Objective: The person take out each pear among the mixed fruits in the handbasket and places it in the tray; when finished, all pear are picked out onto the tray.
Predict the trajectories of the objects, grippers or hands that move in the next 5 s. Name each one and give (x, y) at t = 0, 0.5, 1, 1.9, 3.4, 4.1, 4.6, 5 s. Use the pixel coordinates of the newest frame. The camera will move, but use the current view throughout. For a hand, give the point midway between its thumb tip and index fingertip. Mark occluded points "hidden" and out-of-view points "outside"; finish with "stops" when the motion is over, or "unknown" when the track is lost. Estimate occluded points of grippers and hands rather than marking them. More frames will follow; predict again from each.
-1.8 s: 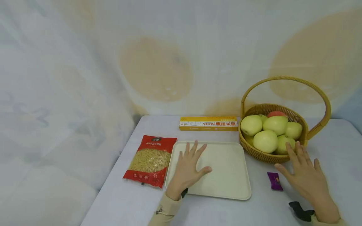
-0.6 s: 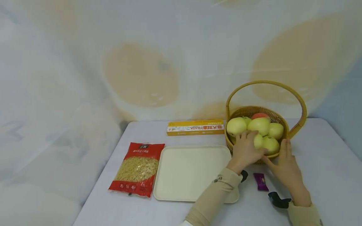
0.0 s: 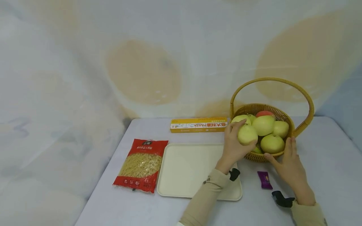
pale yellow pear: (247, 135) (222, 140) (224, 145) (223, 148) stops
pale yellow pear: (241, 122) (241, 122) (241, 122) (241, 124) (244, 128) (227, 127) (203, 138) (205, 147)
left hand: (251, 131) (227, 136) (230, 143) (249, 122) (249, 123) (229, 123) (205, 135) (208, 145)

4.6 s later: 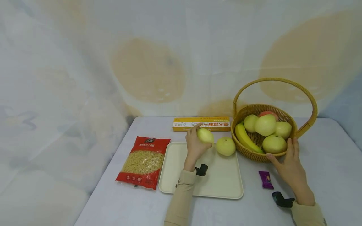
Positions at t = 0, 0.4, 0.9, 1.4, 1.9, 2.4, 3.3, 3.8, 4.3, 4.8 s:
pale yellow pear: (205, 136) (207, 146) stops
pale yellow pear: (265, 125) (265, 125) (265, 125) (265, 125) (265, 125) (265, 125) (261, 126) (257, 125) (252, 129) (230, 131)
left hand: (207, 134) (210, 143) (211, 134) (238, 126) (257, 119) (261, 119) (264, 123) (260, 120) (253, 123) (232, 126)

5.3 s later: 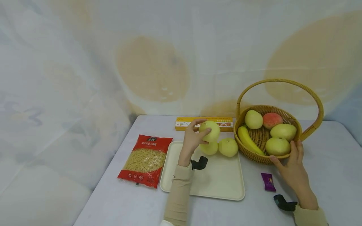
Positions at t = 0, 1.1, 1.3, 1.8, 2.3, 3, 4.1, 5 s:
pale yellow pear: (209, 131) (191, 144) stops
pale yellow pear: (278, 147) (278, 147) (278, 147) (278, 147) (278, 147) (278, 147) (278, 145) (250, 132)
left hand: (210, 125) (193, 137) (192, 138) (198, 127) (231, 122) (278, 129) (285, 142) (254, 128)

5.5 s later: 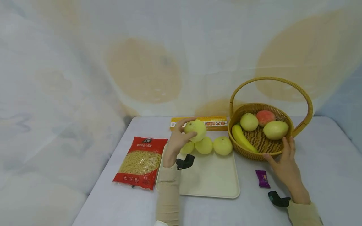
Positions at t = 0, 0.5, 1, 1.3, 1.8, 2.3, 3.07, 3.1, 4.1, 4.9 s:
pale yellow pear: (195, 131) (166, 138) (168, 143) stops
left hand: (197, 126) (168, 133) (170, 137) (171, 140) (169, 136) (192, 124) (246, 115) (246, 115) (250, 111) (251, 113)

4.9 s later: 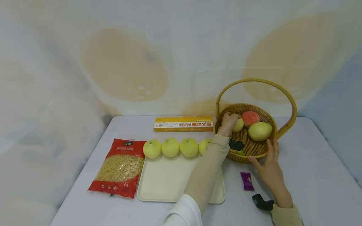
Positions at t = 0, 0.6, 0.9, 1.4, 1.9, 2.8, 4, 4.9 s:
pale yellow pear: (235, 123) (237, 124) (240, 125) (240, 121) (243, 124) (224, 135) (209, 162) (212, 168)
left hand: (237, 114) (239, 117) (242, 118) (243, 114) (247, 116) (227, 128) (214, 158) (217, 159)

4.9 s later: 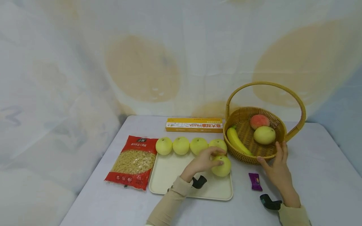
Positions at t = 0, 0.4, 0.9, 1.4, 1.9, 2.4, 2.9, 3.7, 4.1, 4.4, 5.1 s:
pale yellow pear: (265, 135) (265, 135) (265, 135) (265, 135) (265, 135) (265, 135) (265, 135) (262, 133) (264, 130) (264, 127) (248, 130)
left hand: (226, 157) (237, 137) (255, 130) (266, 125) (270, 123) (270, 124) (274, 132) (267, 128) (269, 125) (269, 122) (253, 126)

